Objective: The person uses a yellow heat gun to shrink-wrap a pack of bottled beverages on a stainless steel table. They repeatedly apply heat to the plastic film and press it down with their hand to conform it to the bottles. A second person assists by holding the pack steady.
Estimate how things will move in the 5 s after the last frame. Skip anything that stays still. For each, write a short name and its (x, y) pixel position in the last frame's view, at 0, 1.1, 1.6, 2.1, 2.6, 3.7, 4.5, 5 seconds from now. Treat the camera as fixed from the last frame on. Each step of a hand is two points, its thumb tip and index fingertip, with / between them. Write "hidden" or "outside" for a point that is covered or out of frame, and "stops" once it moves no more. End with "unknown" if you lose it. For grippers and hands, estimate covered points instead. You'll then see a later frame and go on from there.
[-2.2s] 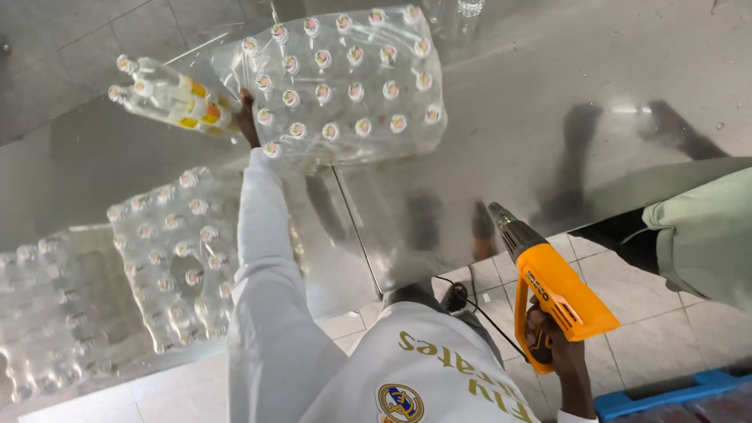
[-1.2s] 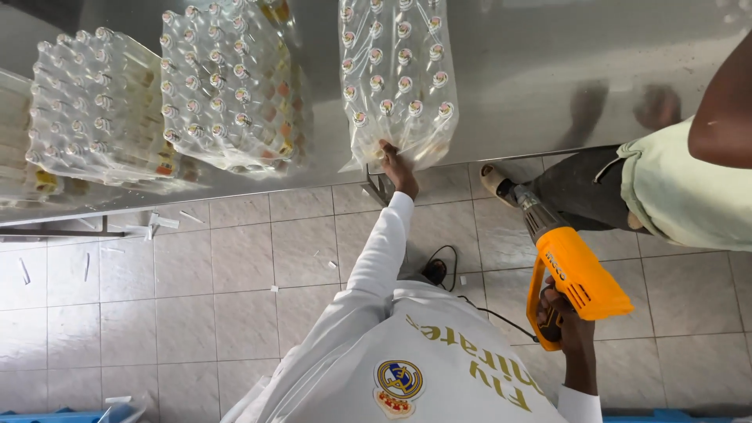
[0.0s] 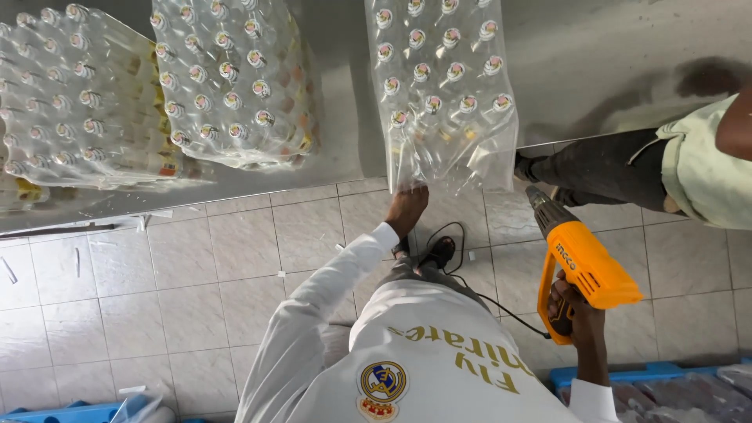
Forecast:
yellow heat gun: (579, 261) (557, 263) (568, 252) (604, 266) (616, 271) stops
plastic-wrapped pack of bottles: (444, 76) (441, 78) (440, 81) (440, 81) (433, 83) (454, 96) (436, 75) (438, 84)
left hand: (419, 194)/(426, 192) (364, 79)/(363, 61) (427, 217)/(424, 198) (470, 184)/(482, 192) (462, 150)/(454, 139) (522, 180)/(513, 199) (450, 152)/(452, 140) (435, 193)/(447, 169)
right hand: (558, 280)/(555, 275) (536, 287)/(541, 280) (552, 279)/(551, 274) (589, 300)/(589, 298) (599, 296)/(597, 290) stops

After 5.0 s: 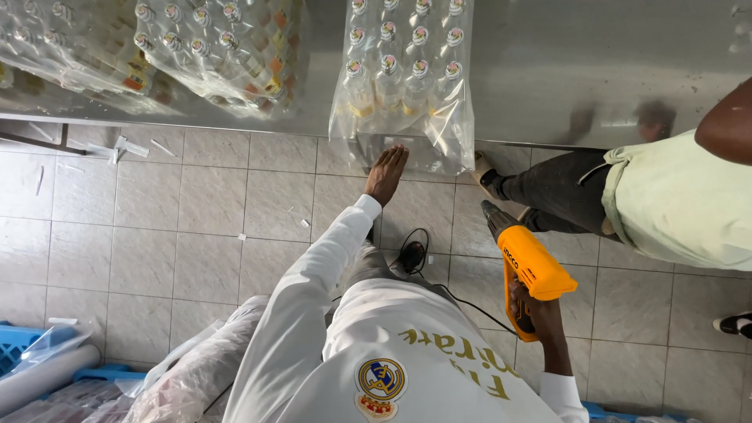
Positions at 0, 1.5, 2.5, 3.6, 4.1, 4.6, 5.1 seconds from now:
yellow heat gun: (528, 260) (532, 267) (526, 259) (500, 259) (456, 209) (446, 193) (480, 188)
plastic-wrapped pack of bottles: (405, 54) (409, 59) (408, 57) (400, 56) (396, 49) (392, 43) (408, 38)
left hand: (393, 171)/(407, 149) (369, 106)/(376, 106) (351, 148)/(341, 153) (385, 146)/(389, 126) (353, 121)/(348, 110) (365, 124)/(365, 122) (388, 112)/(384, 111)
right hand: (511, 284)/(510, 276) (515, 291)/(517, 286) (513, 286)/(516, 280) (484, 297)/(483, 288) (435, 248)/(439, 251) (429, 227)/(435, 232) (467, 217)/(473, 219)

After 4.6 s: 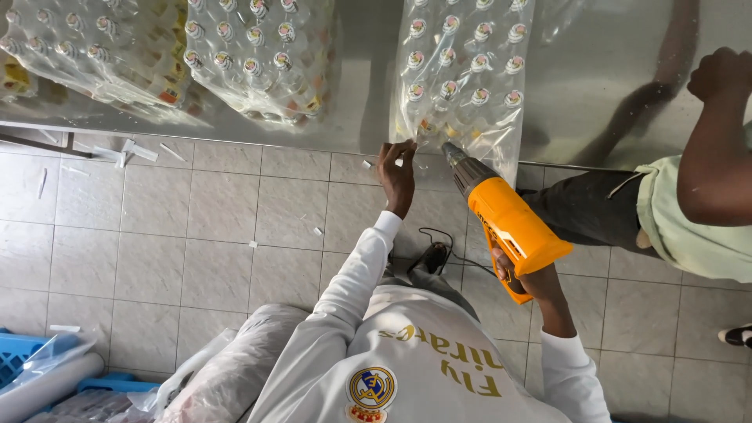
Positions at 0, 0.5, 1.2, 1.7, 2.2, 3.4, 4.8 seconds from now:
yellow heat gun: (508, 220) (535, 213) (630, 229) (629, 238) (553, 168) (610, 241) (632, 210)
left hand: (415, 144)/(414, 142) (439, 133)/(435, 132) (472, 143)/(450, 121) (491, 163)/(490, 156) (459, 156)/(460, 151) (410, 158)/(407, 167) (441, 121)/(435, 152)
right hand: (489, 254)/(496, 258) (522, 242)/(527, 243) (595, 267)/(588, 247) (600, 282)/(599, 259) (544, 206)/(554, 217) (646, 272)/(612, 268) (611, 241)/(605, 238)

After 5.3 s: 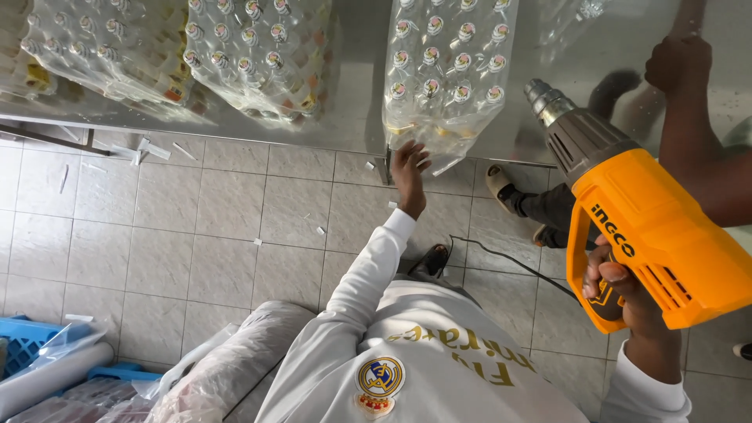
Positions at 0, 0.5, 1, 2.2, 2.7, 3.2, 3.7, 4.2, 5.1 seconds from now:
yellow heat gun: (635, 221) (566, 228) (486, 188) (595, 226) (548, 190) (587, 184) (624, 201) (545, 207) (491, 230)
left hand: (417, 152)/(413, 143) (418, 161)/(414, 163) (422, 160)/(416, 160) (452, 160)/(432, 155) (455, 155)/(454, 160) (460, 142)/(461, 148) (482, 147)/(470, 128) (415, 141)/(412, 129) (358, 185)/(359, 172)
right hand: (604, 270)/(598, 247) (566, 268)/(560, 259) (479, 225)/(490, 234) (578, 267)/(575, 255) (536, 222)/(531, 222) (573, 217)/(569, 213) (606, 235)/(602, 228) (532, 242)/(534, 249) (474, 270)/(476, 267)

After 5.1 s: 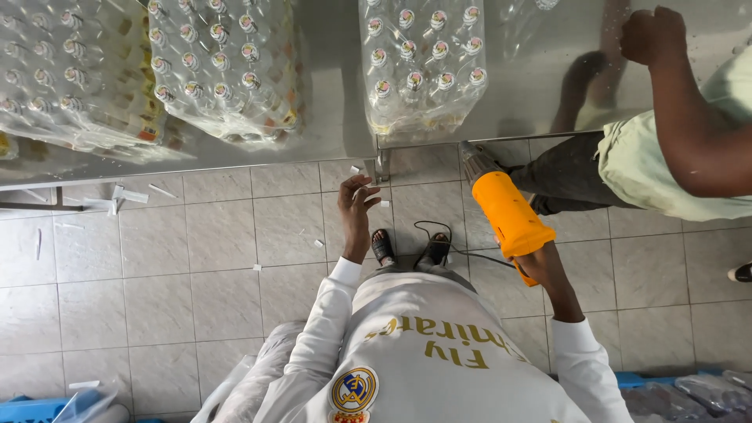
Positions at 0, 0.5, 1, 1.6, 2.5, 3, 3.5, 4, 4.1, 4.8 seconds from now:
yellow heat gun: (505, 209) (417, 210) (356, 200) (332, 197) (366, 179) (534, 135) (582, 53) (583, 25) (584, 30) outside
plastic-wrapped pack of bottles: (424, 59) (424, 59) (424, 59) (424, 59) (424, 59) (424, 59) (424, 59) (418, 16) stops
left hand: (365, 190)/(363, 177) (411, 246)/(421, 231) (382, 235)/(379, 212) (371, 224)/(360, 199) (404, 209)/(401, 184) (541, 192)/(533, 144) (401, 32)/(385, 18) (382, 45)/(362, 34) stops
right hand: (496, 252)/(498, 248) (430, 244)/(427, 228) (369, 236)/(366, 205) (405, 252)/(409, 199) unknown

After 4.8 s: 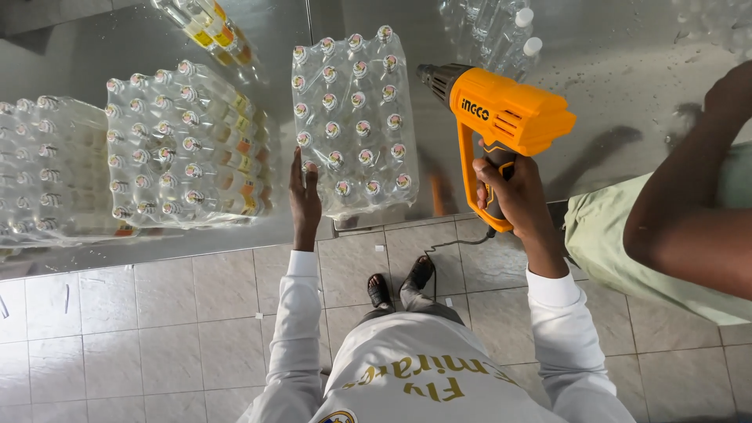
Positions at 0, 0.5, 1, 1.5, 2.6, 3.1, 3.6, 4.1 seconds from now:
yellow heat gun: (498, 112) (494, 152) (495, 215) (486, 230) (482, 256) (470, 288) (460, 306) (442, 317)
plastic-wrapped pack of bottles: (354, 123) (356, 121) (355, 120) (357, 121) (355, 125) (359, 134) (356, 144) (349, 167)
left hand: (313, 164)/(299, 149) (311, 165)/(298, 149) (309, 167)/(296, 151) (307, 167)/(294, 151) (303, 166)/(295, 149) (307, 159)/(295, 143) (306, 178)/(297, 157) (301, 257)/(311, 245)
right hand: (476, 165)/(474, 148) (472, 189)/(474, 183) (487, 235)/(480, 233) (482, 248)/(475, 245) (478, 276)/(470, 273) (463, 302)/(456, 301) (452, 322)/(445, 318) (433, 330)/(427, 330)

